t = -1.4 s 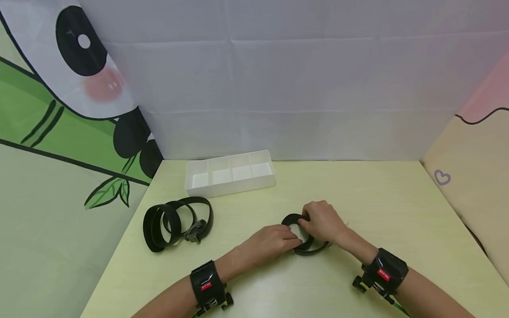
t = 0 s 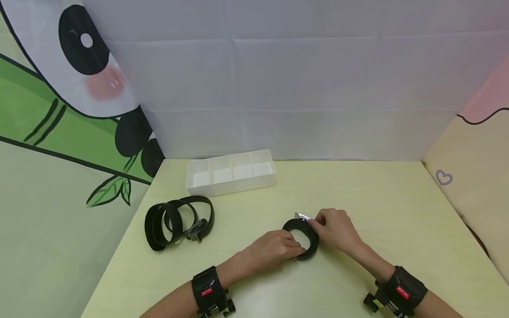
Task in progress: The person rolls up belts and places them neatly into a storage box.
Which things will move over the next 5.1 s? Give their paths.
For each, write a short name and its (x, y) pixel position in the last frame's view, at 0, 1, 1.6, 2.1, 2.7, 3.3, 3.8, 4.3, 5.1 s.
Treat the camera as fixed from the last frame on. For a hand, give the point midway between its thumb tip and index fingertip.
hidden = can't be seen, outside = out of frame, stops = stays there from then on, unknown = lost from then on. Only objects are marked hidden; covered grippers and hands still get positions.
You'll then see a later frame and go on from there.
black belt with rectangular silver buckle: (301, 237) (298, 235) (305, 221) (303, 219) (296, 230) (292, 231) (286, 210) (285, 206) (267, 161)
left hand: (290, 253) (291, 251) (294, 240) (275, 203) (282, 220) (282, 228) (276, 212) (275, 210) (258, 168)
right hand: (304, 226) (300, 231) (304, 212) (302, 207) (294, 217) (291, 220) (298, 196) (283, 206) (263, 166)

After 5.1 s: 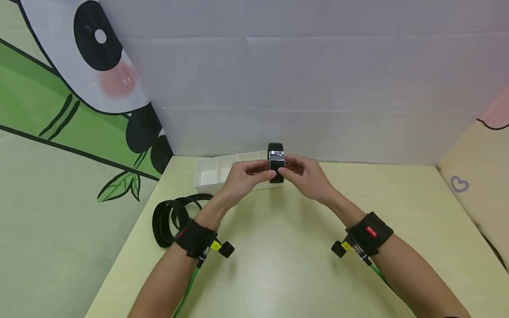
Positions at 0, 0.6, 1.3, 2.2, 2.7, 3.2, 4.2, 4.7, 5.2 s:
black belt with rectangular silver buckle: (276, 163) (269, 151) (271, 158) stops
black belt with curved metal buckle: (173, 219) (173, 219) (173, 219) (173, 219) (173, 219) (173, 219) (181, 217) (197, 225) (257, 226)
left hand: (266, 169) (261, 156) (263, 164) (265, 164) (265, 166) (237, 185) (158, 209) (177, 217) (237, 215)
right hand: (272, 167) (265, 156) (267, 164) (267, 167) (271, 168) (276, 201) (202, 228) (230, 234) (294, 239)

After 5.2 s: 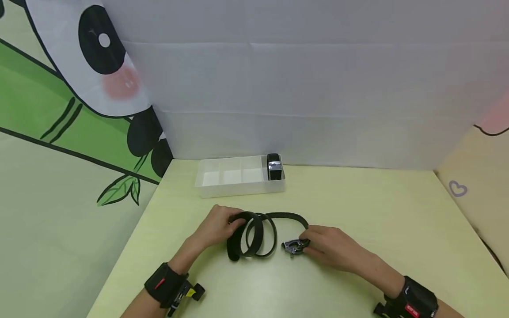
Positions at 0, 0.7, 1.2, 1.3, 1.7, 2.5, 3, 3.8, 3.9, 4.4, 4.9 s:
black belt with curved metal buckle: (262, 235) (305, 220) (324, 225) (324, 226) (324, 225) (324, 226) (318, 224) (354, 229) (356, 230) (354, 230) (333, 221)
left hand: (238, 220) (249, 201) (270, 219) (279, 226) (300, 273) (252, 254) (252, 254) (277, 244) (281, 243) (283, 247) (267, 248)
right hand: (295, 246) (361, 235) (363, 233) (362, 233) (362, 233) (367, 232) (343, 219) (397, 224) (399, 225) (385, 222) (339, 218)

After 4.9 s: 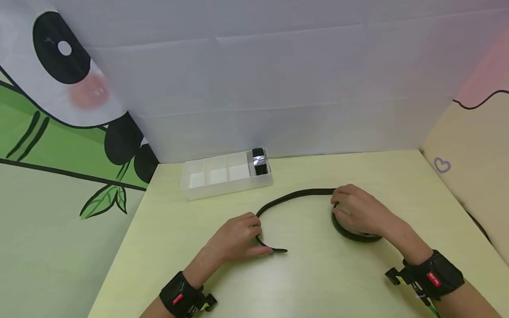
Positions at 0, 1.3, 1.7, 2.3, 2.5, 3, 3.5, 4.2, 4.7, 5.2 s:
black belt with curved metal buckle: (320, 212) (324, 210) (322, 214) (323, 217) (324, 218) (320, 228) (326, 225) (326, 255) (320, 256) (311, 251)
left hand: (257, 245) (262, 239) (275, 250) (282, 228) (285, 230) (285, 230) (275, 231) (258, 214) (258, 212) (253, 208)
right hand: (326, 208) (298, 227) (297, 237) (295, 230) (294, 230) (303, 201) (321, 199) (323, 244) (322, 246) (325, 248)

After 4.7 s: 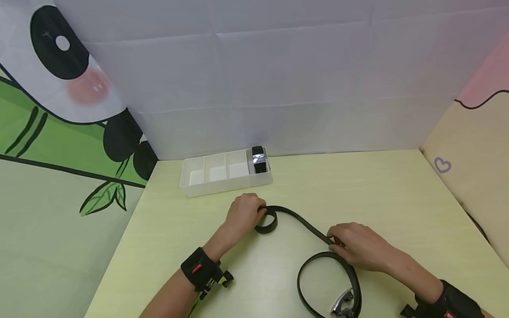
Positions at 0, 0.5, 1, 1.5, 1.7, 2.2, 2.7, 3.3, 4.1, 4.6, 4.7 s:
black belt with curved metal buckle: (318, 254) (309, 250) (281, 258) (266, 257) (268, 256) (258, 262) (253, 262) stops
left hand: (257, 211) (252, 206) (250, 204) (252, 204) (251, 205) (256, 208) (260, 210) (260, 212) (255, 233) (234, 239) (232, 231)
right hand: (321, 245) (323, 247) (287, 266) (283, 231) (286, 224) (272, 242) (276, 238) (274, 232) (275, 232) (286, 235) (290, 238)

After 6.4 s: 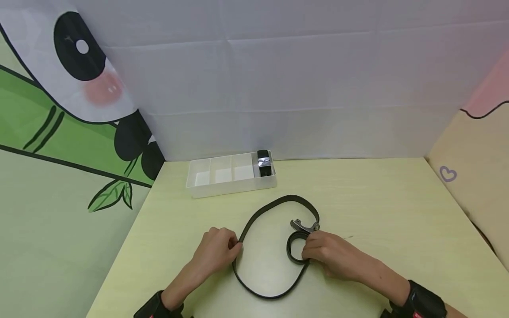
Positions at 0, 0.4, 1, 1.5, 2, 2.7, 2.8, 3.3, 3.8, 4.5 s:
black belt with curved metal buckle: (279, 246) (295, 234) (301, 229) (302, 221) (308, 223) (308, 225) (308, 225) (306, 230) (305, 228) (298, 229)
left hand: (232, 248) (260, 210) (260, 214) (250, 227) (274, 215) (276, 221) (276, 221) (274, 223) (266, 220) (262, 217)
right hand: (302, 255) (299, 254) (300, 241) (298, 238) (291, 241) (288, 241) (288, 241) (306, 219) (308, 232) (266, 272)

